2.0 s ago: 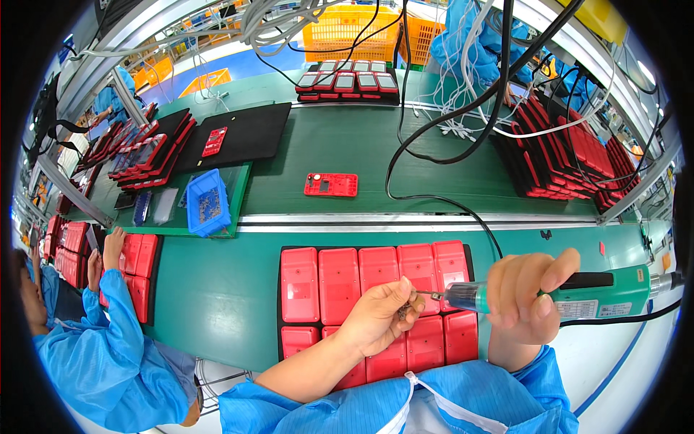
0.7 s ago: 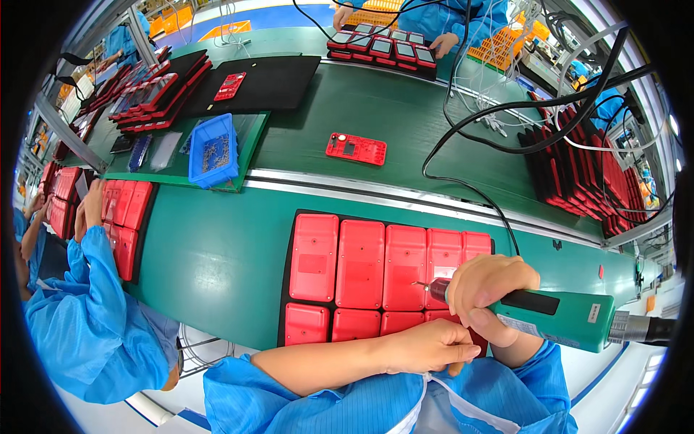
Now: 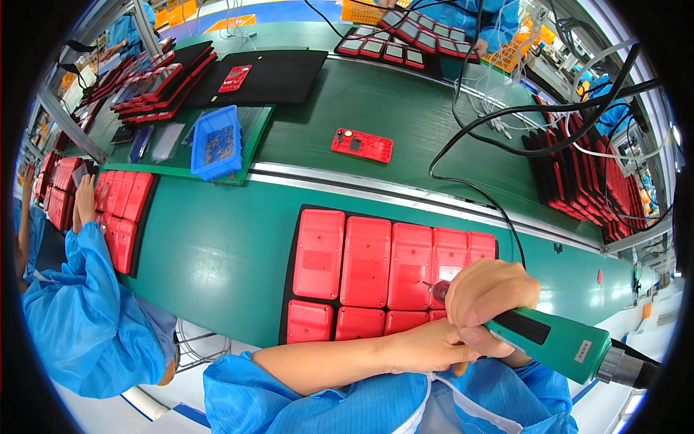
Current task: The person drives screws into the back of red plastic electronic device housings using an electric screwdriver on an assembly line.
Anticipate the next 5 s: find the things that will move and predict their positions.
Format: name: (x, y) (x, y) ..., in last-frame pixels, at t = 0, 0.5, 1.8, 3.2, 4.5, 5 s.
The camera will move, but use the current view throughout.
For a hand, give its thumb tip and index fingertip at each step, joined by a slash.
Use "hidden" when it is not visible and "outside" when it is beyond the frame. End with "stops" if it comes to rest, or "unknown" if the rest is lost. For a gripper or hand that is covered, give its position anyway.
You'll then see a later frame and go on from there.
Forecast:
green electric screwdriver: (525, 329) (608, 293) (608, 310) (535, 281) (575, 335) (567, 336)
handful of small screws: hidden (438, 311) (444, 334) hidden hidden hidden
left hand: (484, 350)/(475, 362) (445, 284)/(462, 288) (462, 304)/(475, 312) (479, 327)/(479, 342) (355, 295)/(370, 307) (362, 298)/(380, 314)
right hand: (460, 324)/(475, 320) (595, 301)/(602, 284) (593, 323)/(599, 301) (458, 293)/(476, 274) (515, 353)/(544, 331) (489, 354)/(521, 349)

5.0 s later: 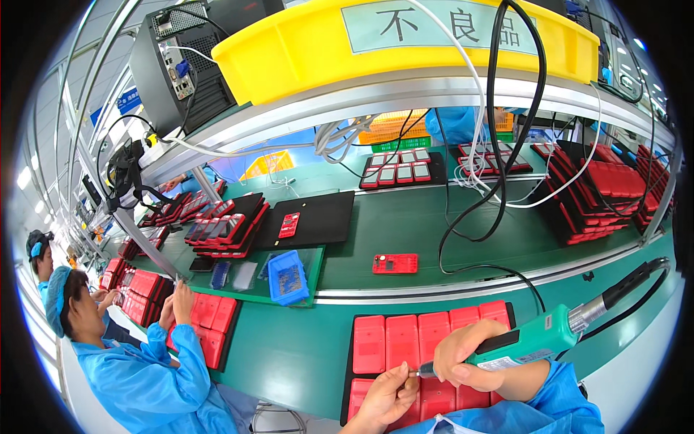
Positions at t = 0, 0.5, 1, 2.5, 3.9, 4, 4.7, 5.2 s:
green electric screwdriver: (512, 346) (490, 324) (460, 329) (440, 321) (449, 345) (444, 345) (423, 309) (398, 309)
handful of small screws: hidden (371, 381) (367, 398) hidden hidden hidden (327, 396) (332, 399)
left hand: (400, 365)/(414, 374) (366, 368)/(376, 356) (360, 377)/(370, 374) (359, 373)/(374, 382) (412, 390)/(401, 387) (412, 391)/(400, 389) (319, 379)/(322, 372) (317, 376)/(326, 373)
right hand: (453, 368)/(461, 357) (448, 347)/(453, 328) (414, 343)/(416, 333) (398, 339)/(409, 334) (416, 370)/(424, 348) (415, 372)/(421, 348) (385, 327)/(389, 313) (362, 329)/(365, 317)

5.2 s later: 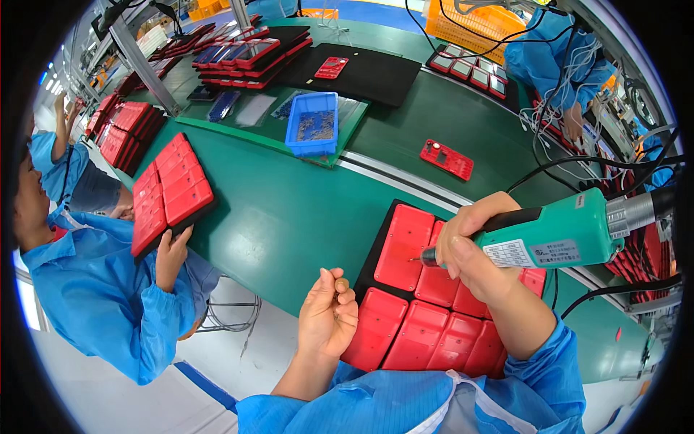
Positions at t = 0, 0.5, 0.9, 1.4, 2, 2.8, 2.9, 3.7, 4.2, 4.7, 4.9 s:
green electric screwdriver: (529, 238) (506, 234) (434, 180) (419, 219) (606, 301) (584, 299) (592, 282) (603, 270) (609, 330) (613, 345) (612, 348)
left hand: (323, 273)/(337, 272) (326, 271)/(340, 275) (336, 262)/(349, 257) (336, 264)/(346, 262) (346, 277)/(360, 290) (428, 298)/(434, 315) (426, 297)/(436, 311) (451, 318)/(443, 331) (495, 362)/(493, 358) (504, 365)/(501, 360) (508, 363)/(503, 358)
right hand: (454, 241)/(470, 225) (429, 241)/(444, 226) (382, 214)/(399, 208) (385, 250)/(382, 218) (603, 298)/(604, 284) (595, 281)/(585, 278) (605, 262)/(591, 260) (609, 256)/(601, 256) (610, 326)/(608, 314) (614, 342)/(611, 328) (612, 346)/(611, 331)

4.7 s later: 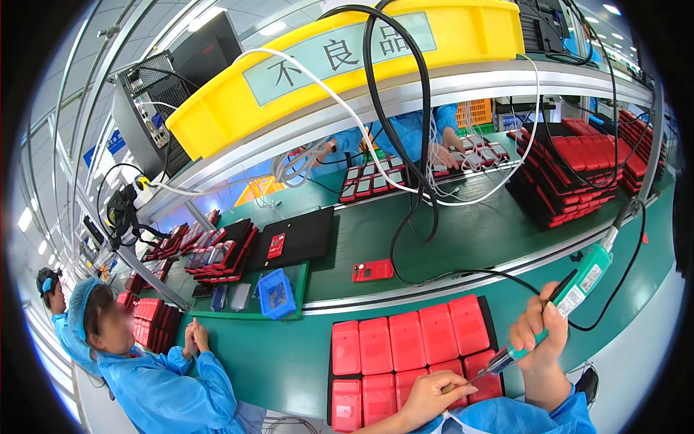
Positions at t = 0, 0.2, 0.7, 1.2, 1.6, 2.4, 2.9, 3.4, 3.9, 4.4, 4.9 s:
green electric screwdriver: (557, 305) (557, 308) (555, 318) (564, 345) (555, 371) (543, 382) (543, 384) (563, 404) (567, 407) (555, 406) (540, 401)
left hand: (470, 388)/(467, 385) (471, 385)/(466, 383) (473, 392)/(468, 391) (473, 421)/(478, 400) (475, 408)/(478, 391) (478, 407)/(480, 386) (480, 405)/(480, 383) (482, 409)/(481, 384) (482, 425)/(490, 427) (462, 428)/(464, 422) (454, 426)/(456, 415)
right hand: (552, 304)/(545, 294) (550, 309)/(545, 296) (531, 340)/(535, 313) (544, 360)/(555, 332) (537, 391)/(552, 366) (514, 407)/(530, 378) (506, 390)/(527, 377) (540, 419)/(553, 403) (548, 424)/(560, 405) (567, 411)/(574, 392) (543, 413)/(549, 393)

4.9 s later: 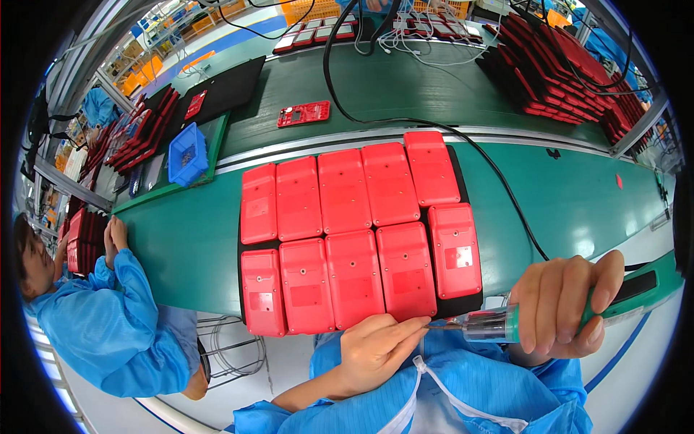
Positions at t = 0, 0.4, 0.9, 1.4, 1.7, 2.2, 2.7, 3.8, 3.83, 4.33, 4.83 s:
green electric screwdriver: (591, 304) (591, 313) (592, 312) (591, 320) (587, 323) (576, 335) (553, 316) (535, 312) (546, 320) (522, 381) (502, 380)
left hand: (419, 333)/(423, 316) (418, 331)/(423, 318) (424, 341)/(430, 327) (415, 336)/(418, 323) (410, 333)/(415, 319) (417, 337)/(419, 324) (332, 316)/(350, 305) (384, 365)/(381, 362) (390, 363)/(388, 360) (398, 353)/(385, 341) (392, 352)/(382, 341)
right hand: (600, 328)/(603, 291) (586, 340)/(594, 307) (585, 349)/(597, 306) (591, 358)/(601, 313) (586, 355)/(595, 317) (560, 372)/(571, 330) (489, 347)/(523, 306) (483, 325)/(525, 274) (497, 337)/(541, 281) (501, 405)/(528, 356) (471, 411)/(501, 359)

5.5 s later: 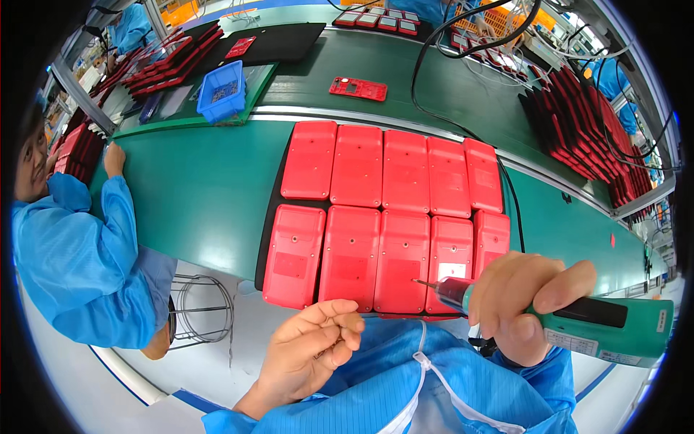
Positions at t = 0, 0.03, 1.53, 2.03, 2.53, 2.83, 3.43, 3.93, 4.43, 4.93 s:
green electric screwdriver: (564, 320) (561, 319) (565, 373) (554, 378) (536, 380) (528, 383) (487, 327) (457, 320) (463, 286) (506, 362)
handful of small screws: hidden hidden (339, 345) hidden hidden hidden (260, 336) (256, 335) hidden hidden
left hand: (327, 319)/(350, 302) (328, 321)/(350, 303) (332, 308)/(368, 315) (345, 333)/(354, 336) (378, 356)/(356, 344) (379, 353)/(357, 342) (251, 305)/(254, 294) (237, 304)/(244, 291) (246, 297)/(262, 282) (287, 311)/(305, 314)
right hand: (503, 326)/(549, 293) (492, 326)/(546, 296) (498, 391)/(562, 347) (547, 404)/(576, 354) (516, 419)/(547, 361) (499, 424)/(529, 370) (420, 340)/(470, 282) (390, 338)/(434, 284) (379, 290)/(419, 251) (437, 368)/(509, 299)

